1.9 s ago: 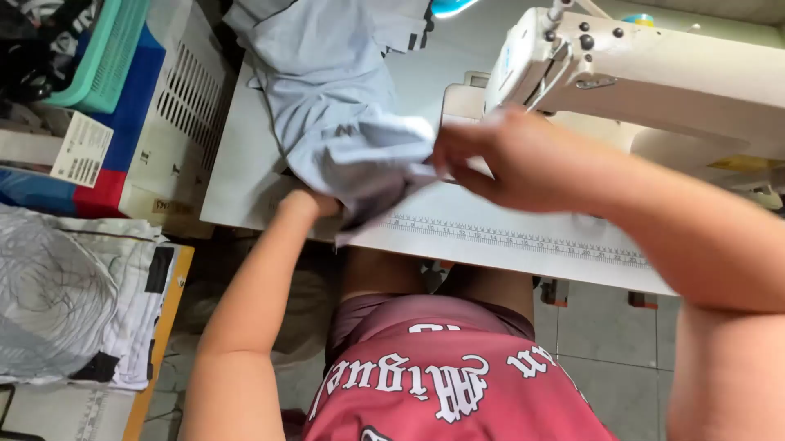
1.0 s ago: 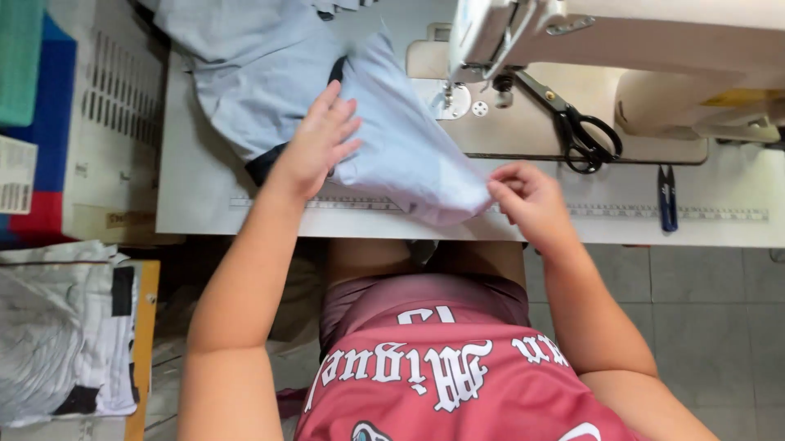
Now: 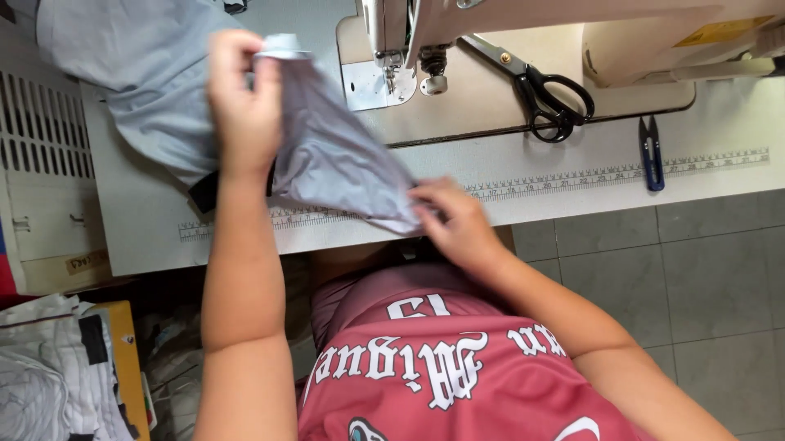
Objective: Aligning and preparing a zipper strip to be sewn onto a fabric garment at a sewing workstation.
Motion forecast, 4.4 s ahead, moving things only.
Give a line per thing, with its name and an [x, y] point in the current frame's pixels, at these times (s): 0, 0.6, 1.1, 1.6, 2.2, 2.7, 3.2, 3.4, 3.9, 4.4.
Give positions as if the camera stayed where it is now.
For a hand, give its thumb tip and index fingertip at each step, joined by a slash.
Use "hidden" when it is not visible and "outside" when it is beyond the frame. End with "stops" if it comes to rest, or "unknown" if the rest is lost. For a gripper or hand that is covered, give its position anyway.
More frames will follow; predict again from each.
light blue garment with black trim: [251, 123] [256, 111] [263, 116] [274, 114] [317, 108] [329, 114] [290, 134] stops
black zipper strip: hidden hidden hidden hidden outside outside [676, 233] [612, 277] [429, 176] [386, 149]
left hand: [268, 54]/[268, 52] [336, 50]/[331, 48] [385, 107]/[365, 59] [391, 115]/[377, 66] [422, 167]/[420, 127] [408, 171]/[415, 143] [449, 202]/[457, 181] [554, 274]/[551, 196] [395, 151]/[414, 127] [322, 94]/[337, 96]
right hand: [415, 212]/[407, 200] [452, 185]/[454, 185] [447, 194]/[447, 173] [447, 203]/[448, 177] outside unknown

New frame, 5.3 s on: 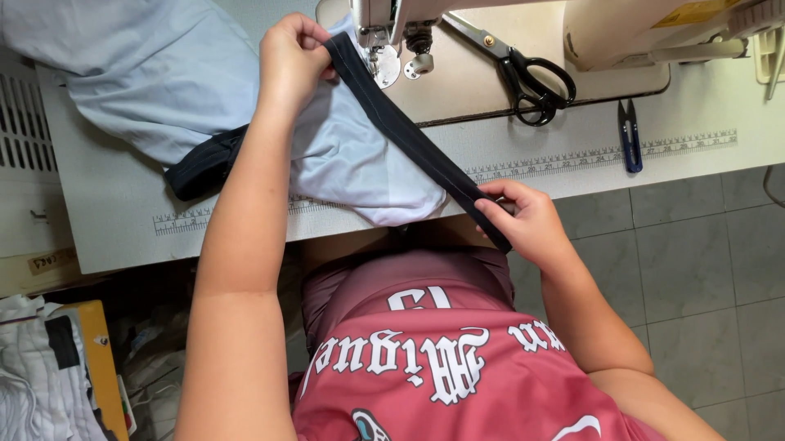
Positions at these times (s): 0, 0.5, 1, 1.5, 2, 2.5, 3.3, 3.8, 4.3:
black zipper strip: [415, 141] [402, 120] [401, 133] [453, 137] [520, 163] [513, 158] [502, 138] stops
left hand: [329, 50]/[326, 41] [298, 21]/[296, 17] [309, 33]/[302, 24] [334, 72]/[336, 57] [437, 110]/[428, 70] [415, 212]/[402, 197] [419, 182]/[417, 179] [401, 197]/[397, 193] [319, 208]/[343, 190]
right hand: [480, 205]/[476, 195] [472, 192]/[474, 190] [492, 209]/[493, 208] [551, 189]/[552, 183] [610, 170]/[614, 165] [580, 147]/[576, 165] [445, 171]/[441, 171] [408, 181]/[408, 182] [363, 193]/[358, 184]

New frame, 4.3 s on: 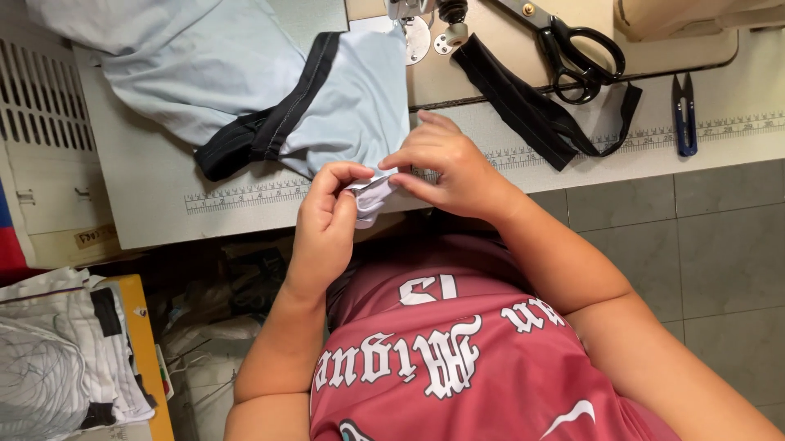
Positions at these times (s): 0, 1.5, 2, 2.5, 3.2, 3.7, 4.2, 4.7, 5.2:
light blue garment with black trim: [264, 86] [273, 116] [286, 127] [287, 122] [200, 192] [229, 123] [227, 109] [234, 115] [232, 105]
left hand: [345, 191]/[370, 173] [343, 225]/[334, 211] [337, 225]/[337, 225] [330, 222]/[329, 218] outside [269, 5]/[269, 16] [342, 7]/outside [379, 88]/[376, 69] [357, 9]/[362, 7]
right hand: [389, 176]/[385, 167] [445, 127]/[430, 128] [356, 209]/[354, 198] [356, 203]/[358, 200] [356, 207]/[319, 211] [393, 187]/[408, 205] [421, 188]/[435, 204] [434, 190]/[427, 170] [394, 161]/[389, 133]

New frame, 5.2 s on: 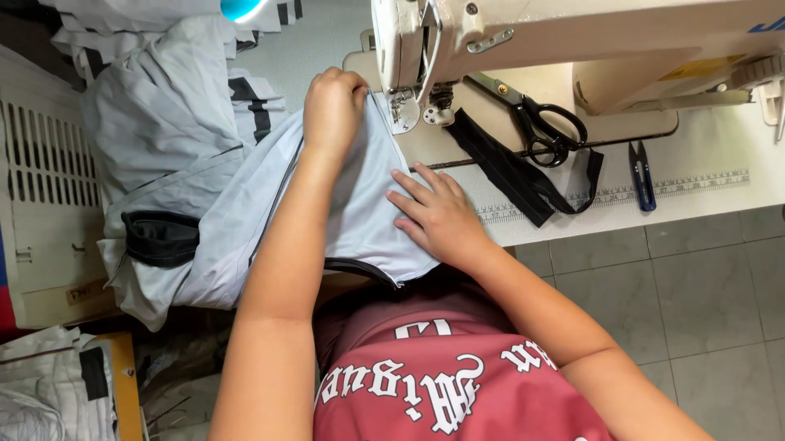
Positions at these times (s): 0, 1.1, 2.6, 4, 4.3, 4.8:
light blue garment with black trim: [251, 178] [247, 186] [252, 185] [265, 190] stops
black zipper strip: [518, 178] [518, 178] [518, 178] [516, 178] [513, 174] [490, 170]
large black-handled scissors: [531, 113] [511, 244] [410, 191] [548, 107] stops
left hand: [361, 90]/[364, 88] [358, 88]/[357, 90] [348, 83]/[344, 96] [439, 196]/[442, 182] [475, 206]/[476, 188] [434, 186]/[430, 174]
right hand: [395, 222]/[390, 196] [520, 274]/[512, 256] [440, 199]/[414, 219] [530, 156]/[542, 153] [510, 188]/[521, 179] [523, 178]/[532, 173]

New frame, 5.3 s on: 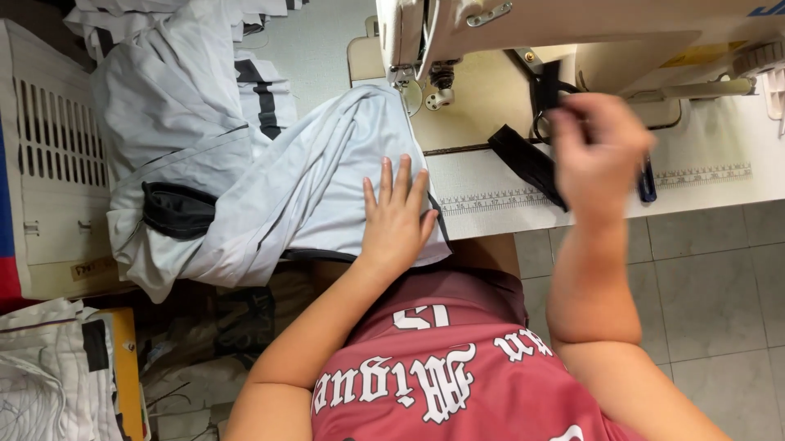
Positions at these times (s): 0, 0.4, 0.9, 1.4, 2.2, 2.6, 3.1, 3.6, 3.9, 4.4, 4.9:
black zipper strip: [537, 159] [536, 173] [522, 164] [523, 166] [522, 165] [524, 165] [529, 165] [517, 162] [516, 164] [515, 166] [502, 174]
left hand: [436, 213]/[425, 173] [395, 124]/[395, 115] [402, 102]/[390, 106] [385, 98]/[385, 102] [382, 103]/[375, 100] [388, 104]/[382, 97] [384, 106]/[383, 91] [387, 107]/[383, 92] [381, 112]/[377, 104] [384, 110]/[392, 105] [396, 110]/[390, 116]
right hand: [559, 110]/[566, 101] [449, 130]/[463, 110] [404, 131]/[409, 126] [399, 119]/[403, 114] [401, 103]/[401, 100] [431, 105]/[436, 100] [460, 127]/[461, 101] [443, 121]/[434, 107] [450, 130]/[443, 107] [440, 123]/[429, 101] [406, 128]/[405, 94]

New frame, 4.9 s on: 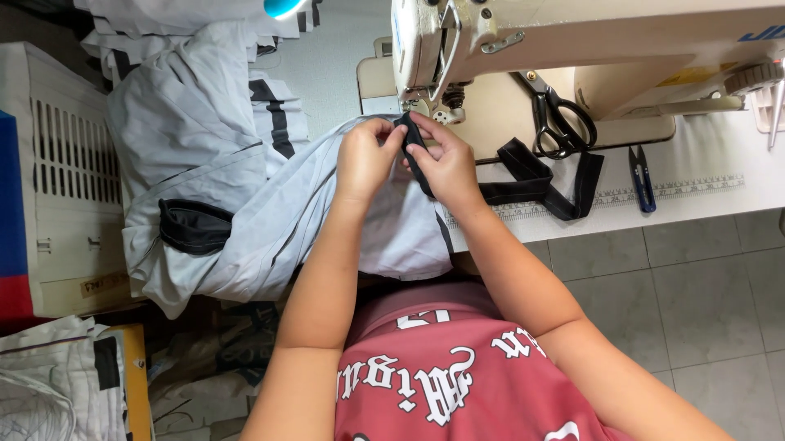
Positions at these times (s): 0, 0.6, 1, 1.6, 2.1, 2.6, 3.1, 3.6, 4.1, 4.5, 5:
light blue garment with black trim: [270, 184] [271, 186] [271, 186] [274, 186] [284, 190] [285, 185] [287, 186] [296, 183] [300, 181] [304, 179] [295, 184]
black zipper strip: [509, 190] [511, 195] [503, 202] [493, 212] [494, 214] [497, 212] [496, 221] [497, 225] [497, 225] [495, 226] [451, 243]
left hand: [404, 129]/[398, 134] [399, 125]/[392, 125] [399, 124]/[389, 127] [401, 122]/[388, 126] [411, 133]/[399, 139] [422, 163]/[415, 160] [424, 165]/[417, 148] [439, 179]/[418, 145] [417, 174]/[419, 147] [417, 173]/[421, 147] [415, 165]/[420, 147]
right hand: [414, 146]/[414, 114] [426, 181]/[427, 155] [444, 220]/[433, 199] [465, 245]/[455, 236] [460, 254]/[452, 236] [461, 249]/[458, 240] [456, 254]/[453, 249] [455, 258]/[454, 256] [454, 259]/[449, 257] [451, 263]/[444, 261] [444, 209]/[453, 192]

